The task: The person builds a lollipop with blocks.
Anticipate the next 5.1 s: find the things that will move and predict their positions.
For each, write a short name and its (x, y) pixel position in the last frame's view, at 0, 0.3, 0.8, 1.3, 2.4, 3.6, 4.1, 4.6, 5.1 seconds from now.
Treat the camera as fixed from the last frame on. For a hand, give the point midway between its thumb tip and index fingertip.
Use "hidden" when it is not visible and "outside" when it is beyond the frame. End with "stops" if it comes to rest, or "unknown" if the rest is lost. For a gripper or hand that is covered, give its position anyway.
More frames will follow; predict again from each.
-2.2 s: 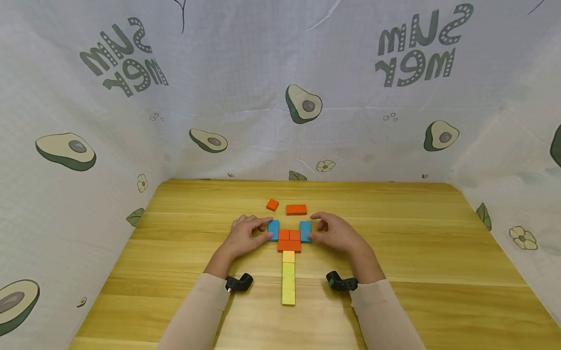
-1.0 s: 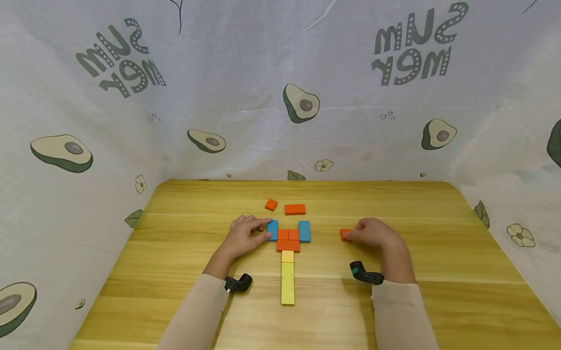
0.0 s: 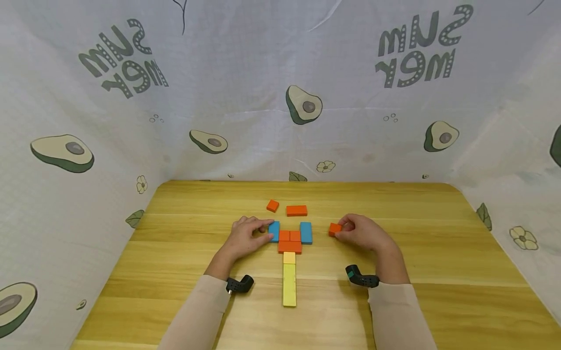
small orange square block: (335, 228) (321, 221) (296, 219) (285, 222) stops
left hand: (284, 230) (284, 230) (284, 230) (283, 229) (284, 230) (284, 230) (284, 229) (279, 216) (282, 202)
right hand: (348, 234) (333, 225) (308, 221) (297, 222) (297, 224) (311, 220) (319, 227) stops

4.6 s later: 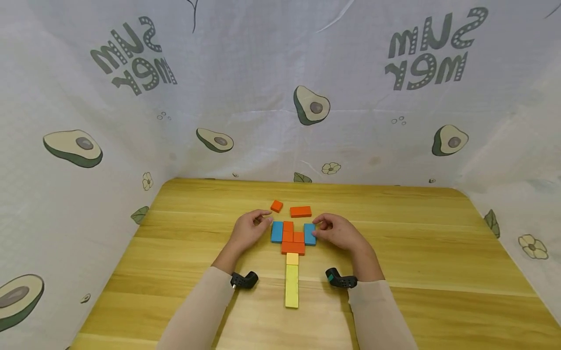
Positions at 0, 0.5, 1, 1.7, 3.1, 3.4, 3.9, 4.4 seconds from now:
small orange square block: (277, 206) (277, 206) (277, 206) (278, 206) (299, 226) stops
left hand: (283, 217) (286, 203) (285, 207) (286, 208) (307, 226) (308, 228) (302, 221) (288, 231)

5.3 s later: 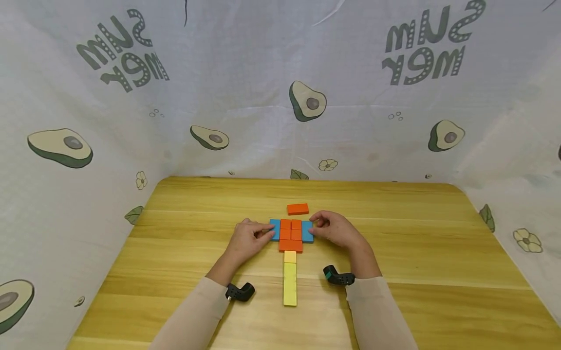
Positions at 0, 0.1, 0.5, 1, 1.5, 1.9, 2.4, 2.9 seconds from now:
right hand: (321, 227) (320, 227) (321, 219) (316, 206) (313, 212) stops

